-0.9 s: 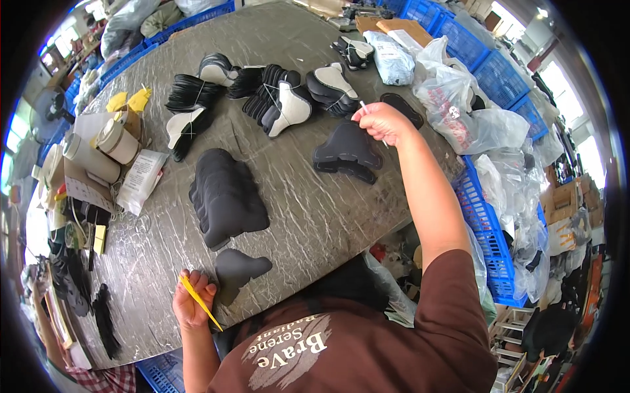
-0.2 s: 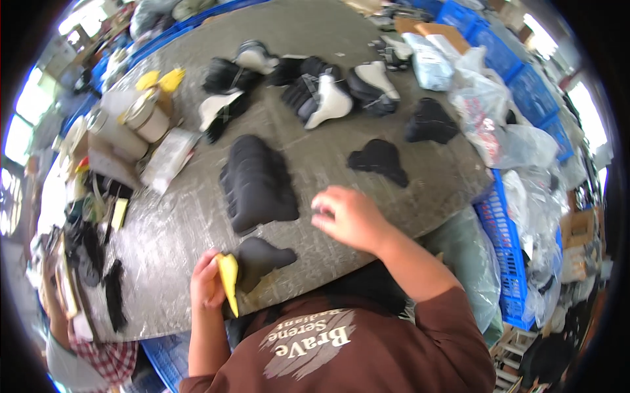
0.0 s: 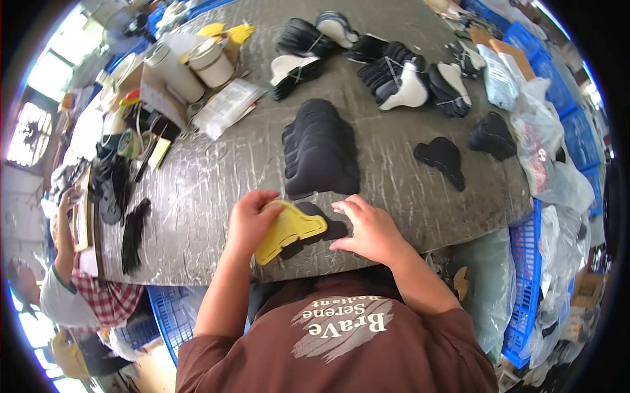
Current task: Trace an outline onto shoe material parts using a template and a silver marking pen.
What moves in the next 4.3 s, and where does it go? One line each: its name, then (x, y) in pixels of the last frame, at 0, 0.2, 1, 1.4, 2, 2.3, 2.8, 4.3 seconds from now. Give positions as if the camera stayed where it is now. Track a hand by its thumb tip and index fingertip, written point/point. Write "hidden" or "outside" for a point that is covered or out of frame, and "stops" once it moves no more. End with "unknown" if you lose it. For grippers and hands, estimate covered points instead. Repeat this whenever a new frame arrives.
yellow template: (289, 229) (309, 227) (311, 228) (311, 228) (312, 227) (311, 227) (310, 225) (305, 231)
silver marking pen: (339, 209) (334, 225) (338, 229) (340, 231) (340, 232) (341, 233) (340, 233) (304, 222)
left hand: (279, 207)/(275, 197) (293, 217)/(286, 201) (290, 259)/(289, 249) (292, 258)/(290, 248) (293, 257)/(291, 247) (292, 257)/(292, 248) (303, 266)/(309, 244) (333, 280)/(326, 255)
right hand: (333, 242)/(336, 210) (332, 248)/(335, 226) unknown

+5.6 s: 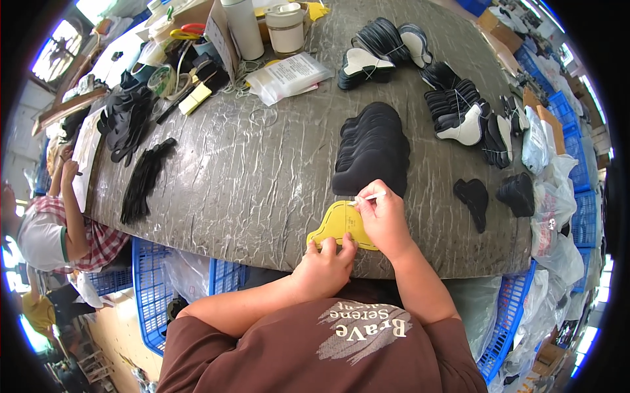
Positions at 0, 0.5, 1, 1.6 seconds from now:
silver marking pen: (367, 198) (382, 215) (392, 248) (391, 262)
right hand: (359, 197)/(362, 200) (372, 213)/(375, 215) (382, 243)/(386, 244) (381, 254)/(386, 256)

